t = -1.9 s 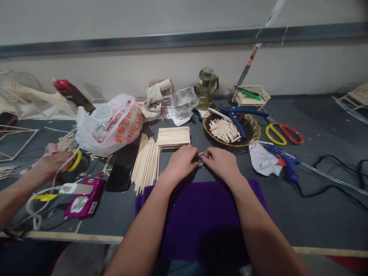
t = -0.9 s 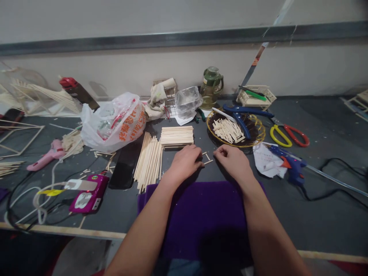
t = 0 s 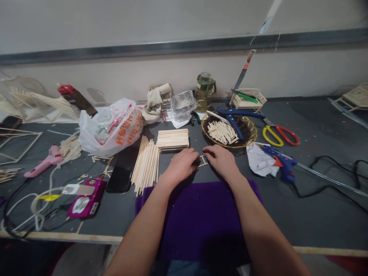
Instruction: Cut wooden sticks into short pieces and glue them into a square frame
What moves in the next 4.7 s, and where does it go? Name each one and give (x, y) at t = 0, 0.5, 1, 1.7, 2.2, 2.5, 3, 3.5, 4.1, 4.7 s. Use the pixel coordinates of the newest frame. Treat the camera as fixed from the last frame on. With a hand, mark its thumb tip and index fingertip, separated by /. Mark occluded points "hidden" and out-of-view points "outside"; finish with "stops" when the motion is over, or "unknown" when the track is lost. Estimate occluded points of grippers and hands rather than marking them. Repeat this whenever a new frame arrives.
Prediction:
small wooden stick frame: (202, 161) (202, 163) (200, 164) (194, 168) (194, 168) (198, 166) stops
left hand: (198, 168)/(199, 163) (198, 168)/(198, 164) (197, 169)/(199, 164) (191, 153)/(194, 154) (190, 152)/(191, 151) (198, 168)/(195, 163) (199, 171)/(197, 167) (198, 171)/(198, 165) (199, 171)/(199, 166) (189, 148)/(190, 151)
right hand: (207, 154)/(204, 152) (207, 154)/(204, 156) (213, 153)/(212, 155) (248, 136)/(245, 139) (305, 145)/(265, 147) (207, 156)/(211, 161) (205, 163)/(208, 166) (206, 162)/(209, 167) (208, 160)/(212, 165) (221, 144)/(220, 146)

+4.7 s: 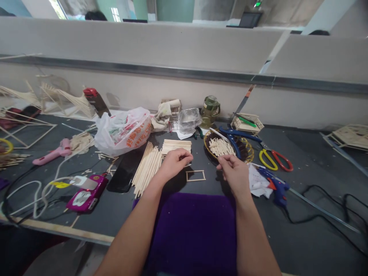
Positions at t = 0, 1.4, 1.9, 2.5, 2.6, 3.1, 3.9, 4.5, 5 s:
blue hot glue gun: (278, 186) (270, 177) (272, 178) (288, 174) (296, 172) (246, 153) (242, 154) (231, 157) (223, 159)
short wooden stick piece: (204, 175) (204, 175) (204, 175) (204, 175) (204, 175) (204, 175) (207, 176) (187, 149) (187, 151)
left hand: (192, 158)/(193, 161) (192, 154)/(197, 150) (197, 160)/(199, 162) (199, 162)/(201, 164) (199, 163)/(201, 165) (202, 173)/(204, 174) (207, 175)/(210, 178) (189, 150)/(190, 149) (189, 151)/(190, 150)
right hand: (221, 158)/(220, 161) (274, 186)/(276, 187) (274, 183)/(292, 186) (284, 181)/(297, 184) (287, 177)/(300, 181) (233, 156)/(238, 152) (230, 155)/(232, 152) (220, 162)/(218, 163) (214, 165)/(213, 167)

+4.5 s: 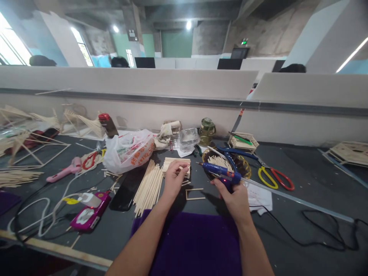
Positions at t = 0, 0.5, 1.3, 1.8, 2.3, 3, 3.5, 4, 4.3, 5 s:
blue hot glue gun: (225, 175) (218, 177) (218, 177) (218, 176) (218, 176) (218, 176) (218, 176) (220, 176) (220, 178) (215, 179)
right hand: (215, 180)/(214, 181) (211, 183)/(211, 185) (210, 183)/(212, 184) (211, 183)/(212, 183) (211, 183)/(211, 182) (211, 183)/(212, 182) (211, 183)/(211, 182) (211, 182)/(212, 185) (211, 183)/(211, 185) (207, 185)/(208, 185)

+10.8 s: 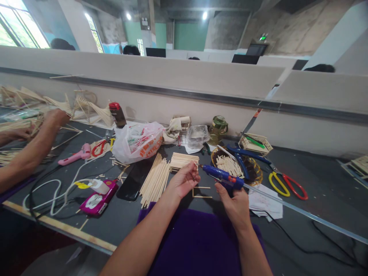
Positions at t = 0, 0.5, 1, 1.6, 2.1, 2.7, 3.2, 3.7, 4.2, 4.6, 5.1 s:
blue hot glue gun: (227, 179) (227, 179) (227, 179) (227, 179) (226, 179) (226, 179) (229, 179) (300, 204) (281, 215) (281, 219) (281, 219)
short wooden stick piece: (197, 165) (197, 164) (197, 164) (197, 164) (196, 165) (197, 165) (196, 164) (203, 169) (207, 176) stops
left hand: (194, 163)/(194, 164) (194, 162)/(194, 164) (193, 162)/(193, 163) (194, 162)/(194, 163) (193, 161)/(193, 162) (193, 162)/(193, 163) (193, 161)/(193, 164) (204, 168)/(203, 169) (210, 175)/(208, 178) (210, 176)/(209, 177) (211, 179)/(208, 179)
right hand: (217, 184)/(218, 184) (217, 184)/(218, 183) (217, 185)/(218, 184) (217, 184)/(218, 184) (216, 185)/(218, 184) (216, 184)/(218, 184) (218, 184)/(219, 185) (281, 202)/(278, 201) (281, 220)/(287, 233) (219, 177)/(215, 179) (211, 177)/(208, 178)

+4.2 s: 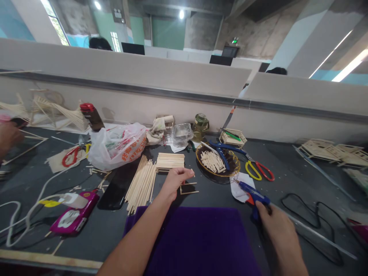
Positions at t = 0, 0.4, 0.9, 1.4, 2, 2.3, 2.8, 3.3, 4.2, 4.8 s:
short wooden stick piece: (193, 173) (193, 173) (193, 174) (194, 174) (196, 176) (201, 179) (198, 186) stops
left hand: (195, 172)/(193, 174) (195, 173)/(194, 174) (196, 175)/(194, 176) (197, 175)/(195, 176) (199, 180)/(198, 177) (197, 184)/(197, 180) (194, 192)/(193, 190) (193, 191)/(193, 191) (193, 192)/(194, 190) (194, 192)/(194, 188)
right hand: (257, 202)/(262, 212) (203, 172)/(200, 175) (196, 173)/(194, 175) (196, 175)/(194, 176) (198, 177)/(198, 179) (203, 180)/(203, 183) (201, 186)/(204, 190) stops

